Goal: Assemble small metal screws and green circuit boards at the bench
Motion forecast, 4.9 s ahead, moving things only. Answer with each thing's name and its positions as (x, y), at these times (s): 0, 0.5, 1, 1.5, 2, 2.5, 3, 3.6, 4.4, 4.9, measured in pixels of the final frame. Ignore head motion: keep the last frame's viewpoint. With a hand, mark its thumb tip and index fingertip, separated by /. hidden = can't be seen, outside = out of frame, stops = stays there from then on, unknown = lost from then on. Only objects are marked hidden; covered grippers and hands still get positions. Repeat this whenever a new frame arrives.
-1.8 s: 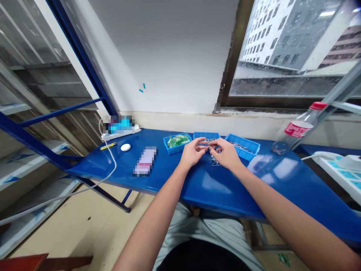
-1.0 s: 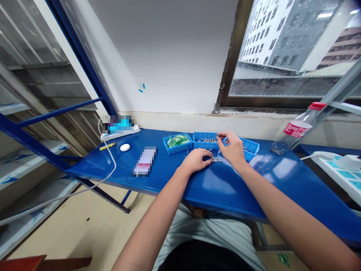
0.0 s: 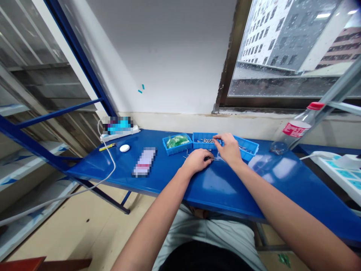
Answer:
small metal screw assembly: (214, 139) (213, 141) (206, 145) (209, 146) (206, 147) (208, 147) (209, 147) (205, 146) (209, 144) (216, 143)
left hand: (212, 160)/(216, 160) (208, 156)/(211, 155) (205, 146)/(204, 142) (207, 145)/(207, 142) (206, 149)/(206, 141) (207, 148)/(206, 140) (209, 147)/(209, 145) (206, 145)/(204, 145) (206, 146)/(208, 144) (214, 164)/(215, 161)
right hand: (215, 140)/(213, 140) (215, 142)/(212, 142) (209, 149)/(207, 145) (212, 148)/(209, 143) (209, 150)/(207, 148) (210, 147)/(209, 148) (208, 148)/(207, 149) (207, 149)/(205, 148) (211, 144)/(209, 144) (220, 139)/(216, 142)

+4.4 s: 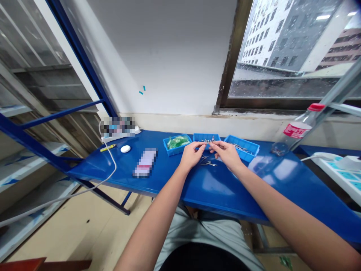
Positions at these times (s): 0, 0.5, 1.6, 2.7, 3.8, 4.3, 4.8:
left hand: (206, 147)/(209, 144) (215, 165)/(216, 162) (207, 150)/(208, 143) (205, 152)/(212, 142) (206, 152)/(209, 144) stops
right hand: (211, 144)/(210, 145) (220, 139)/(216, 142) (208, 149)/(208, 147) (209, 154)/(209, 149) (209, 154)/(207, 148) (210, 151)/(207, 149) (209, 149)/(211, 145)

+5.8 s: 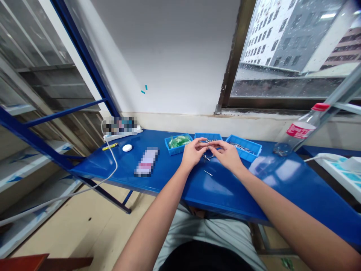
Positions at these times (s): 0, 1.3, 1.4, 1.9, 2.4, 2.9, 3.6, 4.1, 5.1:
small metal screw assembly: (208, 145) (200, 143) (200, 143) (203, 146) (208, 147) stops
silver screw: (208, 158) (205, 154) (206, 154) (209, 151) hidden hidden hidden hidden hidden
left hand: (208, 148)/(208, 140) (198, 138)/(203, 139) (199, 138)/(203, 139) (203, 142)/(206, 143) (208, 148)/(211, 145) (208, 145)/(209, 144) (210, 147)/(211, 144) (208, 152)/(209, 139) (211, 147)/(209, 142)
right hand: (210, 148)/(209, 145) (208, 156)/(203, 154) (208, 155)/(204, 152) (210, 150)/(210, 147) (211, 148)/(212, 144) (210, 148)/(212, 145) (212, 149)/(211, 148) (211, 149)/(209, 149) (208, 151)/(207, 152)

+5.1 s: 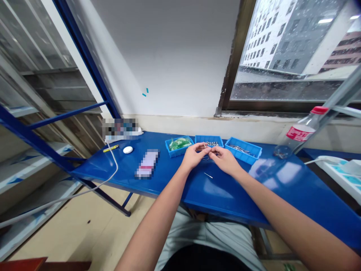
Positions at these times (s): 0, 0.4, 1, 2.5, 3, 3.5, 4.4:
right hand: (208, 153)/(208, 155) (209, 153)/(207, 153) (209, 153)/(208, 153) (215, 146)/(214, 147) (210, 153)/(209, 151) (209, 154)/(211, 150) (212, 153)/(209, 152)

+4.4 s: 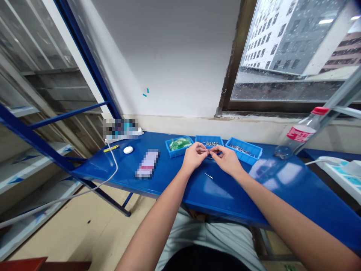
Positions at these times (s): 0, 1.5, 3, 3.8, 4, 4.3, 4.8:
left hand: (209, 154)/(206, 150) (210, 158)/(211, 139) (212, 151)/(210, 151) stops

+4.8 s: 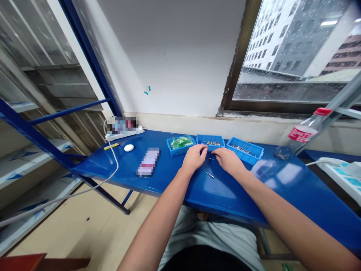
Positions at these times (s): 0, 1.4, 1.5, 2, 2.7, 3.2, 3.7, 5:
left hand: (207, 149)/(210, 149) (211, 155)/(215, 151) (212, 156)/(216, 152) (209, 153)/(214, 150) stops
right hand: (217, 156)/(210, 154) (214, 152)/(213, 150) (213, 151)/(215, 150) (212, 152)/(215, 150) (215, 155)/(212, 151) (214, 155)/(213, 151) (214, 155)/(213, 153) (213, 152)/(216, 147)

